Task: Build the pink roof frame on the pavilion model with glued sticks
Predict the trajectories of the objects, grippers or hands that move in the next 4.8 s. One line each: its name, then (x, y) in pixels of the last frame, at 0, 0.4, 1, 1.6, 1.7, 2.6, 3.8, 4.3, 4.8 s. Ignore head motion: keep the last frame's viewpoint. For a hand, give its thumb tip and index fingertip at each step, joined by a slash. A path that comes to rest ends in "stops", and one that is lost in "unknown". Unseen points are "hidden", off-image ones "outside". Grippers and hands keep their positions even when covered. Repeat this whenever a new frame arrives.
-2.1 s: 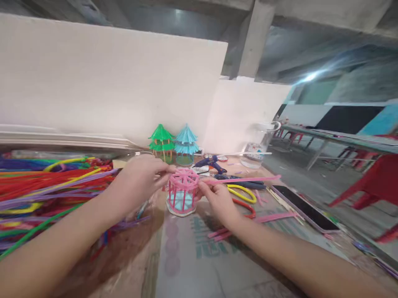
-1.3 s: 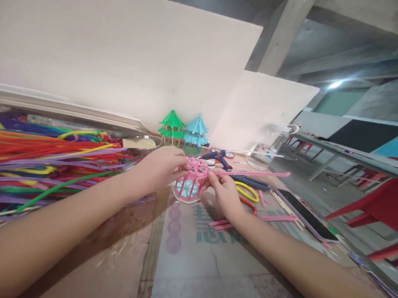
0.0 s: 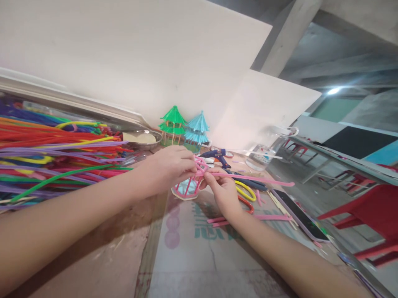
pink pavilion model: (188, 182) (189, 179) (198, 174) (192, 177) stops
long pink pipe cleaner: (249, 178) (251, 179) (254, 172) (253, 171) (253, 170) (260, 176) (258, 174) (258, 173) (255, 180)
left hand: (197, 174)/(192, 175) (195, 167)/(196, 171) (182, 148)/(184, 151) (193, 167)/(192, 167) (195, 169)/(195, 169) (196, 172)/(194, 172) (197, 173)/(193, 175) (196, 168)/(191, 173) (195, 171)/(190, 169)
right hand: (202, 171)/(203, 178) (205, 168)/(205, 173) (221, 161)/(215, 171) (208, 166)/(202, 176) (207, 167)/(202, 176) (205, 168)/(199, 177) (207, 166)/(201, 182) (206, 168)/(200, 183) (199, 172)/(198, 176)

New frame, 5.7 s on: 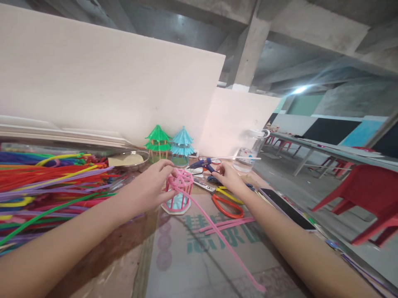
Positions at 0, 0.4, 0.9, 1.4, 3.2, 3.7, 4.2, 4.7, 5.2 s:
blue hot glue gun: (204, 165) (204, 164) (209, 158) (215, 188) (211, 198) (211, 198) (211, 192) (215, 187) (214, 187)
left hand: (174, 189)/(175, 179) (173, 189)/(179, 172) (172, 189)/(178, 173) (175, 191)/(170, 162) (177, 187)/(171, 163) (177, 187)/(172, 162) (175, 187)/(171, 163) stops
right hand: (210, 172)/(215, 173) (205, 173)/(207, 166) (207, 164)/(209, 165) (207, 192)/(206, 196) (202, 204)/(209, 207) (202, 204)/(207, 207) (203, 196)/(208, 202) (208, 190)/(212, 204) (208, 189)/(213, 203)

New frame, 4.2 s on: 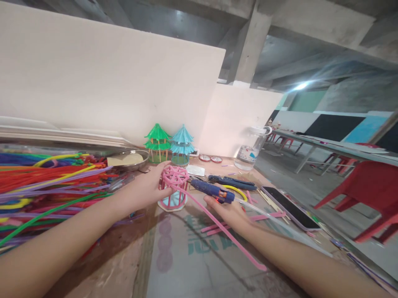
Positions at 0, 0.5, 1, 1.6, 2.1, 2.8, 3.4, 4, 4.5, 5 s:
pink pavilion model: (174, 188) (177, 188) (177, 188) (177, 190) (179, 190) (179, 191) (177, 189) (180, 198) stops
long pink pipe cleaner: (221, 227) (221, 227) (221, 227) (221, 227) (221, 227) (221, 227) (217, 190) (215, 193) stops
blue hot glue gun: (212, 191) (216, 186) (215, 186) (207, 168) (204, 160) (207, 161) stops
left hand: (175, 187)/(170, 162) (173, 192)/(173, 165) (175, 192)/(171, 164) (173, 192)/(170, 164) (176, 195)/(171, 169) (176, 196)/(170, 169) (175, 194)/(172, 167) (177, 193)/(185, 188) stops
right hand: (203, 195)/(209, 202) (209, 190)/(213, 203) (209, 188)/(213, 202) unknown

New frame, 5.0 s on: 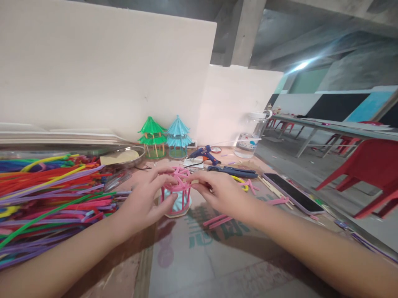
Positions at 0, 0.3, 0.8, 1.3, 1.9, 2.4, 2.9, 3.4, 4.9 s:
left hand: (174, 190)/(179, 185) (173, 187)/(180, 188) (175, 187)/(180, 189) (174, 187)/(180, 187) (173, 187)/(178, 188) (168, 187)/(178, 183) (170, 186)/(171, 186) (169, 186)/(171, 185) (160, 170)/(165, 173)
right hand: (193, 185)/(185, 184) (192, 186)/(185, 186) (191, 186)/(186, 187) (190, 186)/(187, 186) (193, 182)/(186, 174) (193, 181)/(184, 179) stops

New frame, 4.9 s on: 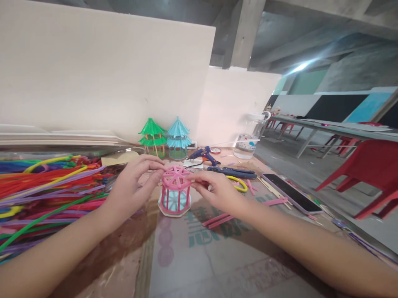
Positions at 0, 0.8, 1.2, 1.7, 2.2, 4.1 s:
long pink pipe cleaner: (210, 184) (209, 184) (209, 185) (210, 188) (209, 209) (209, 209)
blue hot glue gun: (203, 153) (203, 153) (203, 153) (203, 153) (203, 153) (214, 194)
left hand: (161, 170)/(165, 174) (172, 184)/(176, 183) (172, 185)/(171, 190) (175, 189)/(179, 185) (165, 183)/(172, 186) (173, 195)/(161, 160)
right hand: (192, 183)/(183, 181) (192, 183)/(182, 182) (191, 183)/(182, 182) (187, 188)/(179, 182) (207, 171)/(208, 176) (199, 199)/(203, 197)

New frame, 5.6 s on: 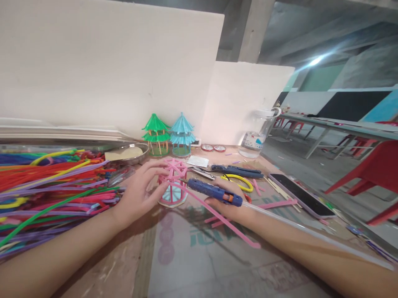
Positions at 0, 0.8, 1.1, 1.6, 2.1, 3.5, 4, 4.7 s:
long pink pipe cleaner: (219, 217) (219, 217) (219, 217) (219, 217) (219, 217) (219, 217) (219, 217) (207, 190)
blue hot glue gun: (215, 192) (215, 190) (215, 190) (214, 190) (214, 190) hidden (206, 151) (206, 151)

